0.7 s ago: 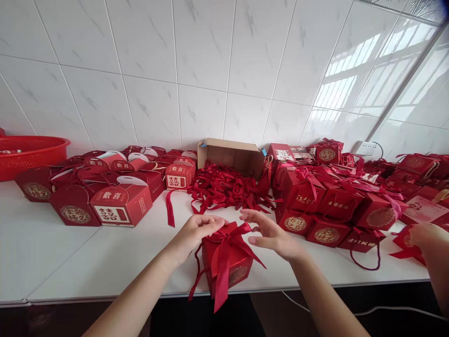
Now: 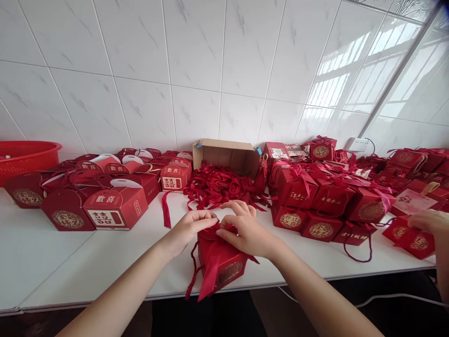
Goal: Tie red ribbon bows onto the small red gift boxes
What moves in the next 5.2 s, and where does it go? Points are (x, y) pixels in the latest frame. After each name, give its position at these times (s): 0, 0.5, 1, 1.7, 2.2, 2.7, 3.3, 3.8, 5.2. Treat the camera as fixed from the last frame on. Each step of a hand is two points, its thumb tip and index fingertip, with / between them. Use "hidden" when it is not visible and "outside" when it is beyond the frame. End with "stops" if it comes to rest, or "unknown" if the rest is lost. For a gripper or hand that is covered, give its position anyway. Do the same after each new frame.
hexagonal red gift box with cord handle: (222, 259) (222, 259) (218, 252) (323, 156) (319, 148) (307, 156) stops
red satin ribbon bow: (218, 240) (220, 238) (216, 233) (328, 143) (321, 136) (306, 146) hidden hidden hidden
small square red gift box: (116, 207) (116, 207) (116, 207) (116, 207) (116, 207) (116, 207) (123, 206) (140, 247) (209, 219)
long red satin ribbon: hidden hidden hidden hidden hidden hidden (196, 214) (202, 222) (237, 165)
left hand: (217, 219)/(211, 229) (216, 217)/(216, 225) (183, 239)/(181, 227) (183, 242)/(182, 234) (181, 240)/(180, 233) (179, 242)/(178, 233) (127, 213)/(108, 205) (120, 264)/(120, 242) (199, 230)/(197, 212)
right hand: (218, 234)/(224, 236) (224, 229)/(223, 226) (229, 288)/(234, 217) (308, 163)/(346, 148) (310, 153)/(331, 142) unknown

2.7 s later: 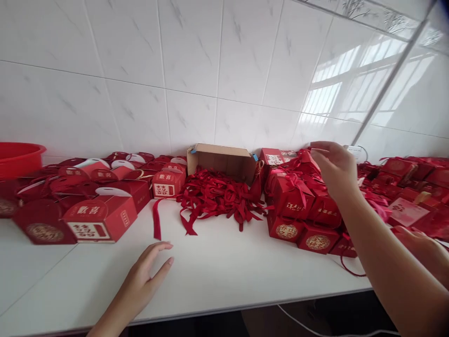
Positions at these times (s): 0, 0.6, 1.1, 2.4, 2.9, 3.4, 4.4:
small square red gift box: (100, 217) (110, 218) (125, 267) (203, 232) (204, 226) (205, 219) (204, 217)
long red satin ribbon: hidden (190, 226) (196, 233) (234, 174) (247, 175) (223, 192) (225, 210)
left hand: (170, 258)/(170, 247) (115, 226)/(94, 216) (102, 287)/(103, 262) (192, 245)/(191, 224) unknown

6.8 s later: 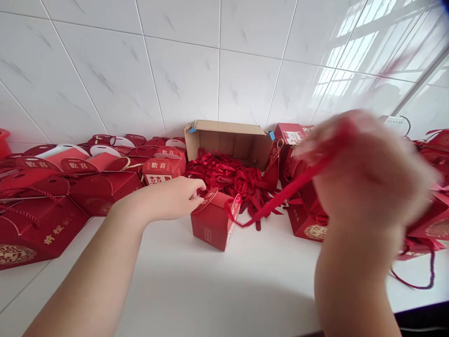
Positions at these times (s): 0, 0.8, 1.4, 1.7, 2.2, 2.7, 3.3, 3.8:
long red satin ribbon: (284, 195) (235, 225) (236, 224) (238, 219) (235, 215) (227, 208) (217, 200) (218, 198)
left hand: (207, 199)/(204, 199) (204, 195)/(200, 200) (199, 204)/(197, 203) (203, 192)/(201, 200) (203, 191)/(196, 196) unknown
right hand: (312, 144)/(283, 163) (218, 197)/(227, 203) (218, 194)/(228, 199) (214, 195)/(228, 200) (212, 199)/(226, 202) (233, 177)/(230, 181) (241, 207)/(239, 198) (244, 202)/(246, 200)

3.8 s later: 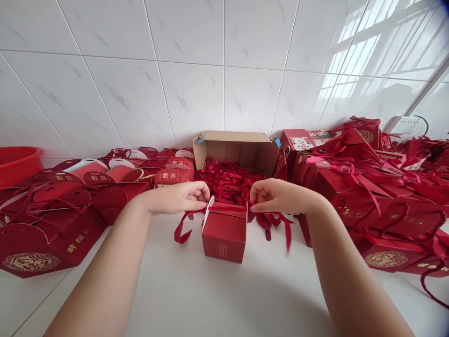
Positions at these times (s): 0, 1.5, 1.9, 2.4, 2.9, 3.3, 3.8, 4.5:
long red satin ribbon: (227, 207) (227, 209) (228, 209) (229, 211) (231, 209) (245, 203) (241, 208) (229, 214)
left hand: (210, 206)/(208, 204) (167, 189)/(162, 187) (159, 181)/(137, 183) (196, 221)/(202, 214) (202, 195)/(202, 194) (220, 187)/(215, 178) (220, 198)/(211, 203) (202, 160)/(204, 159)
right hand: (254, 210)/(255, 208) (276, 174)/(286, 191) (282, 155)/(280, 166) (280, 154)/(281, 172) (297, 137)/(275, 161) (283, 157)/(268, 157) (272, 166)/(276, 162) (279, 149)/(276, 152)

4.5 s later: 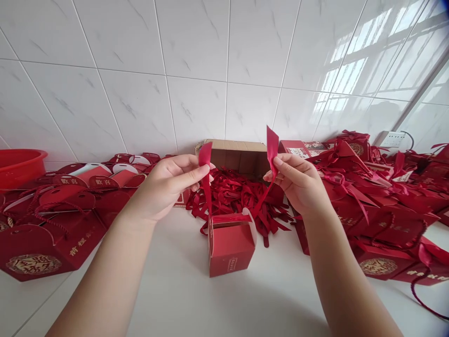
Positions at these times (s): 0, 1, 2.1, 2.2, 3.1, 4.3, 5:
long red satin ribbon: (232, 218) (228, 224) (231, 223) (230, 223) (233, 227) (230, 205) (232, 226)
left hand: (209, 168)/(211, 168) (204, 162)/(184, 164) (195, 153)/(190, 150) (195, 154)/(190, 150) (193, 151)/(187, 146) (228, 188)/(227, 181) (166, 227)/(165, 211)
right hand: (276, 160)/(274, 163) (279, 157)/(280, 164) (282, 156)/(283, 165) (283, 156)/(284, 165) (290, 156)/(291, 162) (246, 197)/(238, 201) (294, 220)/(289, 222)

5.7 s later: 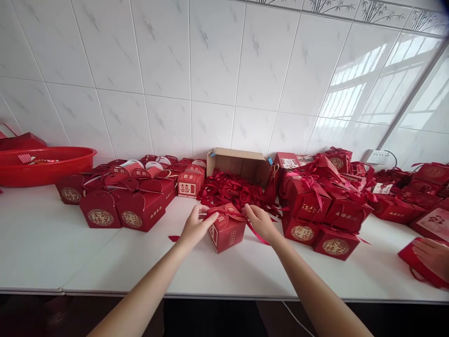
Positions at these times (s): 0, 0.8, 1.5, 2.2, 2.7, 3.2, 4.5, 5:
small square red gift box: (227, 228) (226, 240) (228, 242) (228, 246) stops
long red satin ribbon: (227, 214) (227, 225) (232, 226) (236, 218) (232, 221) (228, 223) (228, 224) (228, 219)
left hand: (216, 213)/(208, 211) (216, 217)/(206, 231) (215, 220)/(207, 223) (232, 213)/(231, 202) (225, 220)/(218, 214) (232, 213)/(225, 228) (225, 223)/(225, 224) (226, 221)/(225, 218)
right hand: (247, 206)/(245, 218) (242, 223)/(251, 236) (259, 218)/(261, 230) (237, 226)/(234, 222) (232, 222)/(233, 223) (230, 224)/(231, 225) (229, 226)/(227, 227) (227, 221)/(228, 234)

